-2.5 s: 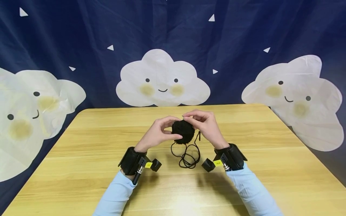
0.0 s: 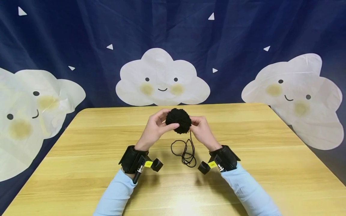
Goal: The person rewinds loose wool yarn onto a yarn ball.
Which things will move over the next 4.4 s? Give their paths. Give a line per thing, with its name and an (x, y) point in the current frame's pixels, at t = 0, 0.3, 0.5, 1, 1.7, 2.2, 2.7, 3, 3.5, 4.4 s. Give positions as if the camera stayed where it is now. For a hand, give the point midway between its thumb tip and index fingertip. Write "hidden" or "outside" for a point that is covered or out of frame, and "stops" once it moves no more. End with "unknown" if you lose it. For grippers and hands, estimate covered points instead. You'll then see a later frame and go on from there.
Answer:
black wool yarn ball: (178, 121) (175, 117) (173, 114) (172, 117) (180, 129) (178, 121) (174, 116) (174, 117) (178, 124) (179, 121)
left hand: (177, 119) (171, 112) (170, 111) (169, 115) (180, 127) (175, 121) (171, 116) (170, 117) (178, 121) (177, 119)
right hand: (183, 124) (176, 129) (172, 131) (178, 124) (185, 116) (182, 127) (172, 134) (174, 132) (186, 116) (183, 120)

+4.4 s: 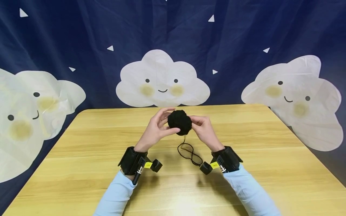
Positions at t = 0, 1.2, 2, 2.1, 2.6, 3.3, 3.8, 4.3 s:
black wool yarn ball: (180, 122) (171, 118) (182, 133) (183, 134) (179, 119) (172, 116) (179, 126) (181, 125)
left hand: (177, 120) (173, 115) (183, 131) (183, 132) (175, 121) (168, 115) (177, 125) (177, 126)
right hand: (184, 121) (174, 129) (181, 120) (183, 118) (182, 126) (175, 127) (184, 116) (184, 119)

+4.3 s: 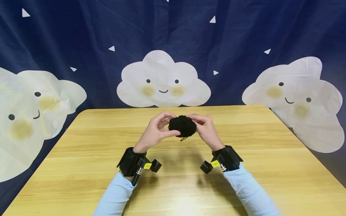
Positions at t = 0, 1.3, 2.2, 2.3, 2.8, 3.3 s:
black wool yarn ball: (182, 126) (176, 121) (175, 118) (172, 115) (171, 117) (172, 121)
left hand: (178, 126) (173, 123) (173, 119) (171, 117) (170, 116) (172, 119)
right hand: (185, 120) (186, 117) (182, 125) (179, 127) (178, 126) (181, 125)

